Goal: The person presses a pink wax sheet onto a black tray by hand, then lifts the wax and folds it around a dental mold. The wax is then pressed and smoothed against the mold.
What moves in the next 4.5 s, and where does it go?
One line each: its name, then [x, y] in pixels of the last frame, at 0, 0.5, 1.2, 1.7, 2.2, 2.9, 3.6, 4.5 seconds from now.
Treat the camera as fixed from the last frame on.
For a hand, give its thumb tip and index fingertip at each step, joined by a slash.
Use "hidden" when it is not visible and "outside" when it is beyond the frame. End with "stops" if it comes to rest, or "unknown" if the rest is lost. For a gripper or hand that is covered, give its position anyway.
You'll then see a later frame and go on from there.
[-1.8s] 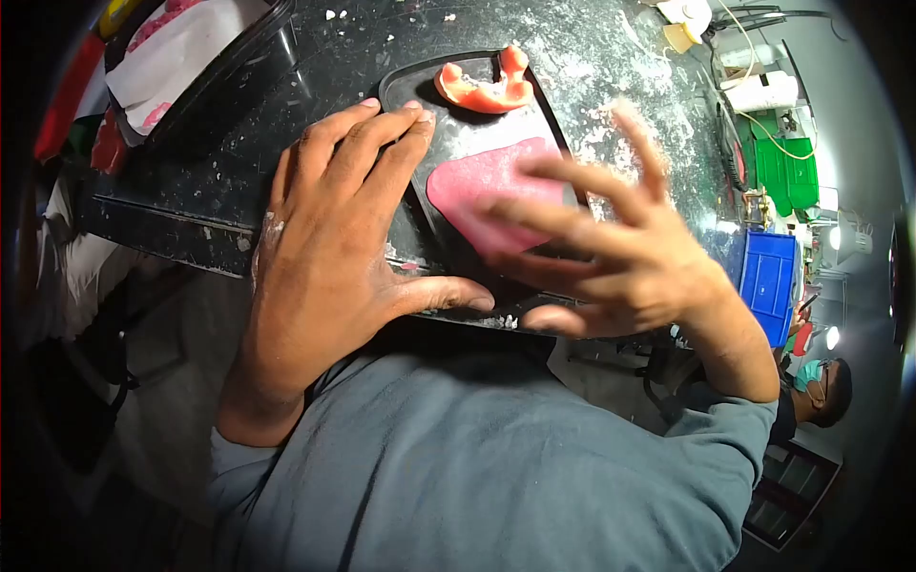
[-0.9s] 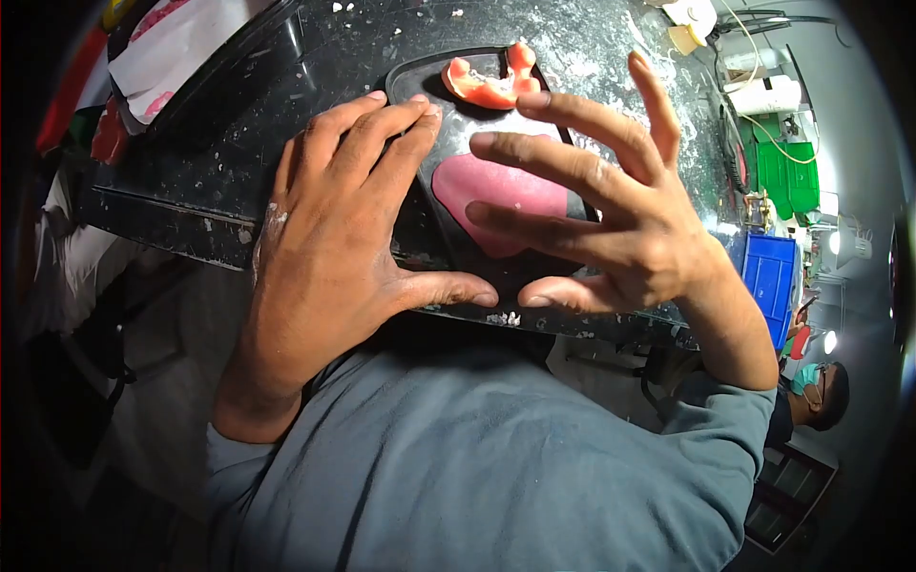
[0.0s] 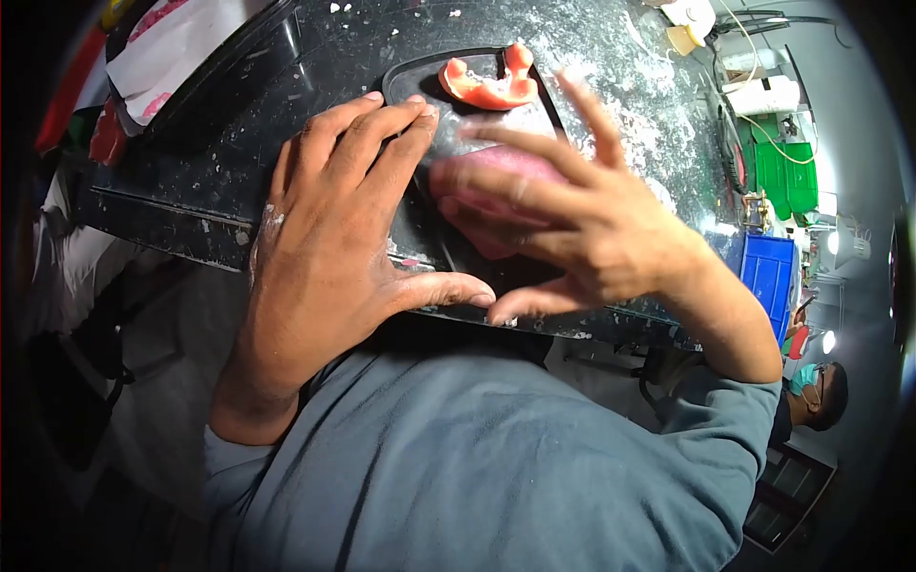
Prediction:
black plastic tray: [488, 173] [488, 173] [489, 174] [480, 199] [472, 213] stops
pink wax sheet: [495, 193] [495, 192] [496, 193] [472, 221] stops
left hand: [454, 291]/[433, 114] [453, 287]/[434, 114] [450, 289]/[436, 112] [383, 236]/[435, 102] [379, 170]/[441, 104] [374, 172]/[441, 106] [387, 169]/[439, 111] [384, 168]/[438, 109]
right hand: [505, 317]/[476, 206] [506, 315]/[472, 211] [509, 319]/[484, 226] [540, 348]/[512, 273] [506, 367]/[468, 282] [492, 333]/[461, 275] [523, 261]/[496, 249] [626, 112]/[649, 48]

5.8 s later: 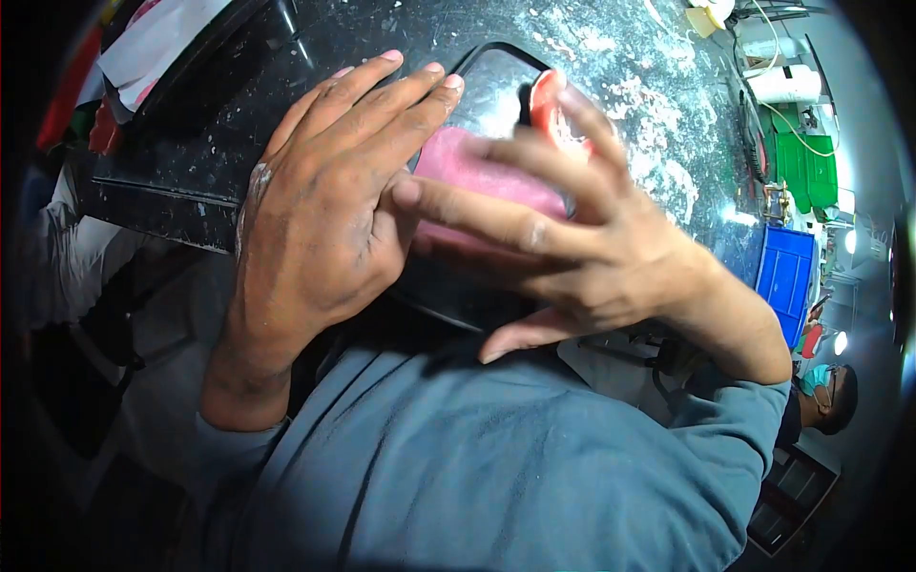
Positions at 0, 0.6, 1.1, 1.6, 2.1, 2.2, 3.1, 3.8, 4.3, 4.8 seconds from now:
black plastic tray: [484, 190] [485, 188] [502, 177] [501, 176] [501, 176] [501, 176] [501, 176] [501, 176] [510, 172] [499, 180]
pink wax sheet: [479, 200] [482, 202] [501, 202] [499, 203] [501, 200] [500, 199] [502, 199] [501, 198] [504, 195] [490, 203]
left hand: [405, 151]/[451, 83] [391, 167]/[449, 86] [456, 271]/[457, 62] [454, 279]/[452, 67] [459, 287]/[451, 63] [461, 285]/[451, 63] [455, 276]/[446, 64] unknown
right hand: [491, 353]/[466, 257] [510, 314]/[505, 187] [528, 311]/[551, 192] [512, 331]/[524, 194] [488, 348]/[480, 168] [485, 345]/[482, 169] [470, 339]/[464, 172] [528, 305]/[558, 159] [542, 277]/[581, 144] [563, 338]/[553, 242]

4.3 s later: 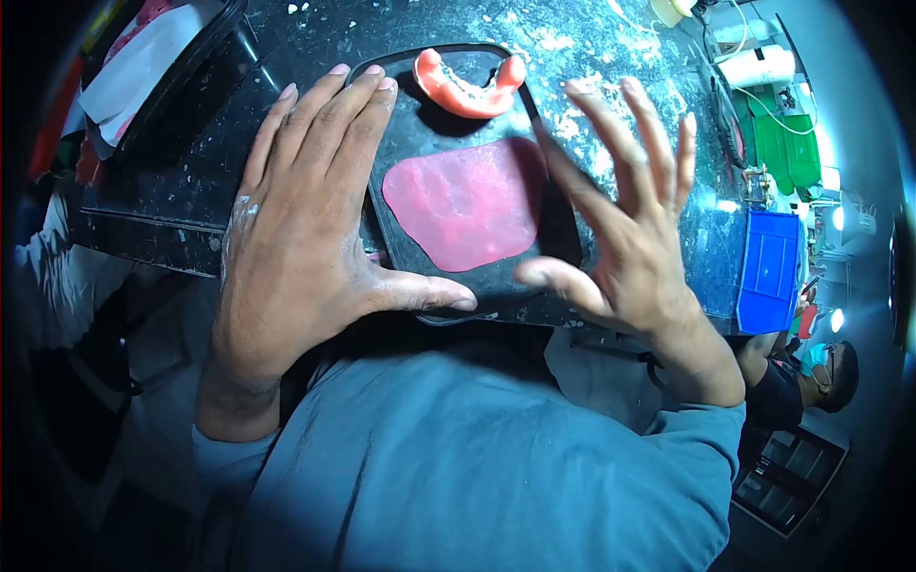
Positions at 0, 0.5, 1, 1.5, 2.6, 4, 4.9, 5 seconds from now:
black plastic tray: [465, 179] [453, 188] [452, 194] [446, 191] [453, 185] [460, 186] stops
pink wax sheet: [464, 202] [454, 211] [450, 214] [445, 214] [452, 212] stops
left hand: [430, 297]/[393, 77] [410, 297]/[394, 70] [384, 297]/[408, 72] [385, 302]/[403, 76] [408, 301]/[406, 73] [412, 300]/[412, 70] [416, 305]/[409, 70] [417, 307]/[408, 70]
right hand: [505, 280]/[536, 145] [536, 339]/[517, 245] [504, 354]/[456, 276] [490, 369]/[429, 280] [426, 358]/[430, 166] [430, 379]/[448, 218] [433, 384]/[422, 228] [439, 389]/[430, 238]

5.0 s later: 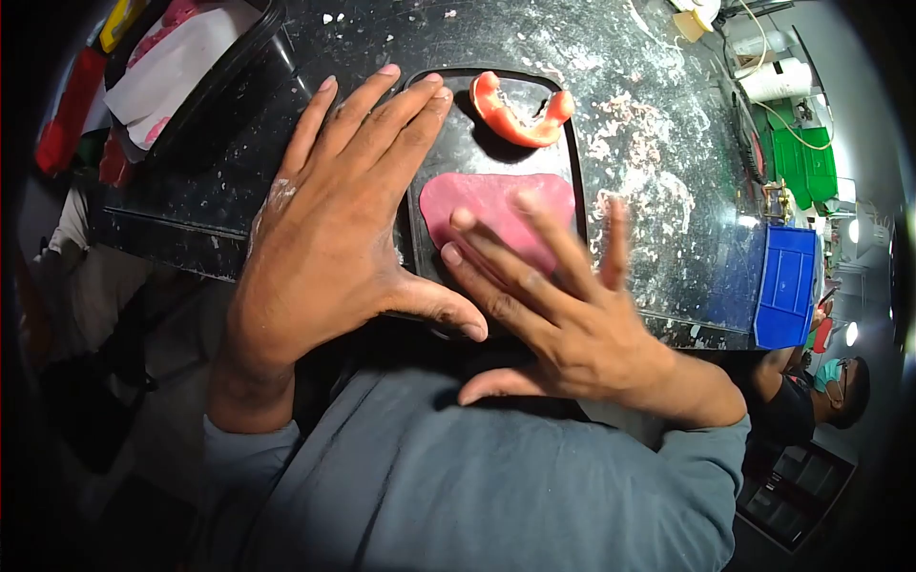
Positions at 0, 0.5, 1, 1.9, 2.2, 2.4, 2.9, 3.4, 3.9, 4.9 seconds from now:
left hand: [453, 321]/[451, 90] [467, 318]/[446, 94] [477, 296]/[425, 73] [480, 301]/[426, 75] [374, 175]/[348, 191] [357, 145]/[350, 150] [440, 203]/[415, 139] [500, 310]/[455, 91] unknown
right hand: [472, 400]/[470, 256] [500, 390]/[499, 285] [623, 300]/[657, 289] [624, 271]/[660, 218] [636, 271]/[668, 226] [637, 274]/[667, 232] [650, 256]/[656, 240] [567, 333]/[598, 233] [506, 354]/[540, 215] [503, 330]/[550, 193]

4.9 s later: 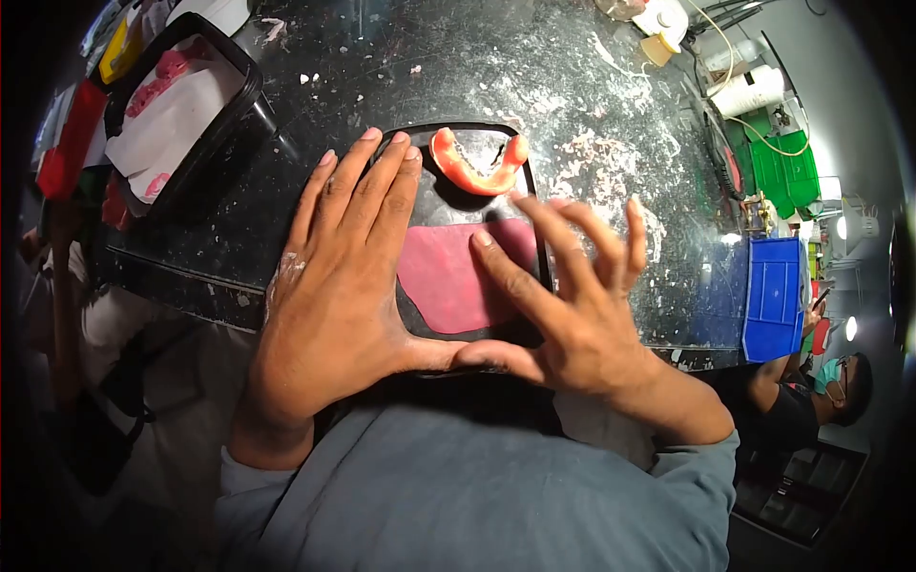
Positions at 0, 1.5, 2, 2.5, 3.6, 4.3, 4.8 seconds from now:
left hand: [459, 346]/[416, 143] [445, 339]/[420, 149] [445, 329]/[412, 146] [453, 337]/[416, 141] stops
right hand: [470, 369]/[508, 240] [454, 374]/[481, 230] [423, 382]/[447, 224] [461, 409]/[474, 244] [490, 382]/[507, 242] [493, 344]/[543, 201] [483, 387]/[488, 248]

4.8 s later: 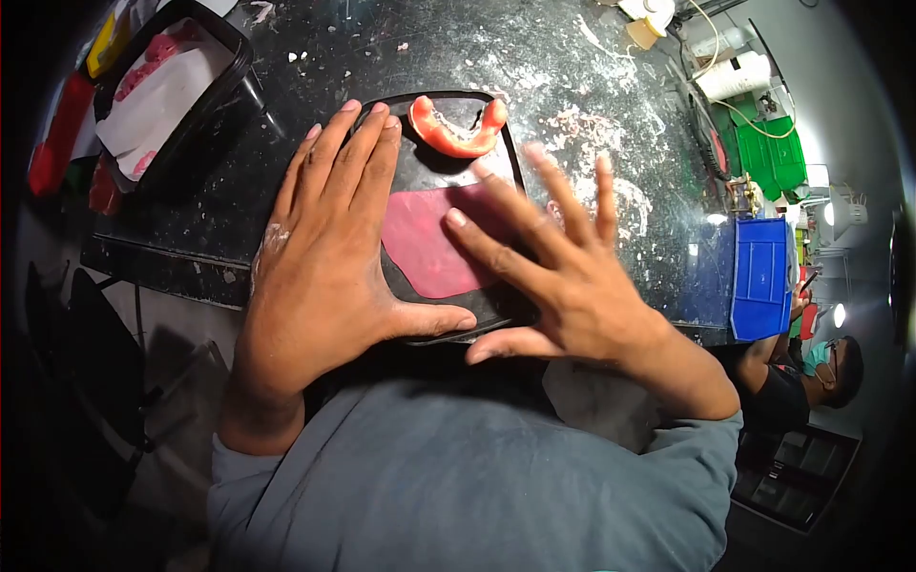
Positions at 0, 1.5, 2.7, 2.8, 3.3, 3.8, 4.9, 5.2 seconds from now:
left hand: [444, 309]/[395, 112] [445, 334]/[392, 118] [439, 327]/[395, 115] [440, 328]/[395, 115] [441, 325]/[395, 113] [437, 329]/[394, 117] [433, 313]/[396, 112] [445, 324]/[393, 114]
right hand: [472, 358]/[475, 216] [486, 388]/[436, 297] [475, 379]/[442, 246] [473, 366]/[437, 237] [465, 389]/[433, 216] [476, 404]/[442, 247] [431, 359]/[413, 194] [444, 346]/[425, 181]

